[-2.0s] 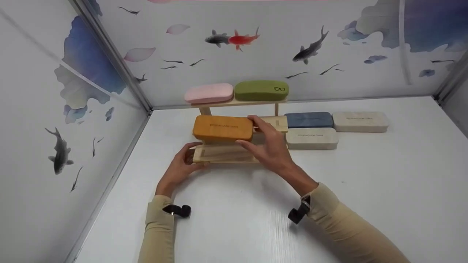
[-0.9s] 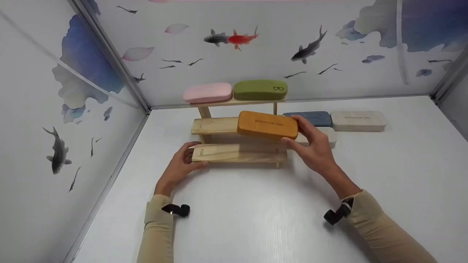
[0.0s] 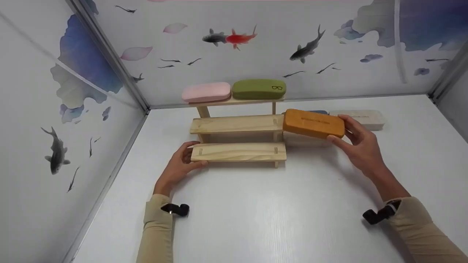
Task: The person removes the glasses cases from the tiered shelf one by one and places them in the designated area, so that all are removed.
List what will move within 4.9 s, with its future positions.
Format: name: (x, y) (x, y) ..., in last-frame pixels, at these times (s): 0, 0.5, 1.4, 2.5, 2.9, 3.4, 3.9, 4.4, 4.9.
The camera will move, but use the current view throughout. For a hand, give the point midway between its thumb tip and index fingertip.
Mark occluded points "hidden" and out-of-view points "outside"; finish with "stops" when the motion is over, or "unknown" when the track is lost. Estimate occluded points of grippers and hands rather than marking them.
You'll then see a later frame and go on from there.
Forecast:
orange glasses case: (314, 124) (336, 122) (368, 127) (364, 138) stops
right hand: (336, 127) (358, 126) (390, 130) (383, 136) (383, 131) (354, 118) (309, 116) (289, 106) (282, 93)

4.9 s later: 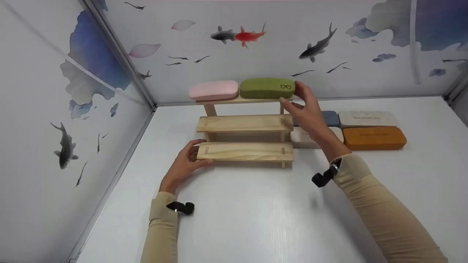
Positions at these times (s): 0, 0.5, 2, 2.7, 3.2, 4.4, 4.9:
green glasses case: (267, 88) (268, 88) (285, 96) (306, 107) (314, 119) (325, 147) (325, 152)
right hand: (291, 93) (287, 87) (306, 101) (328, 113) (337, 123) (345, 146) (341, 150)

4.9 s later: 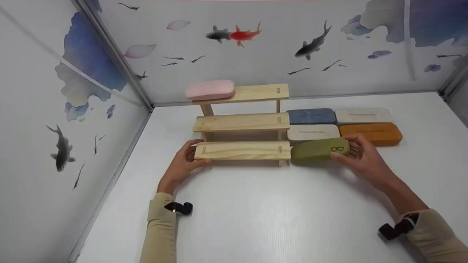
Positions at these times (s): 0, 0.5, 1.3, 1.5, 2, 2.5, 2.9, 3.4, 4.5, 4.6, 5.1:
right hand: (338, 147) (333, 157) (336, 157) (336, 156) (335, 141) (299, 136) (277, 119) (259, 103) (233, 94) (230, 95) (223, 96)

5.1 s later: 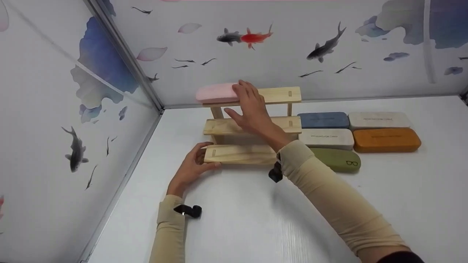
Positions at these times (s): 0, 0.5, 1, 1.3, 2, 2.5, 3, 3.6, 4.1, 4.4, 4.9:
pink glasses case: (220, 93) (224, 88) (221, 90) (222, 91) (238, 99) (251, 107) (292, 114) (332, 127) (354, 141) (369, 147) (387, 154)
right hand: (233, 99) (231, 100) (231, 98) (233, 94) (250, 104) (266, 113) (308, 121) (348, 134) (372, 146) (387, 151) (404, 156)

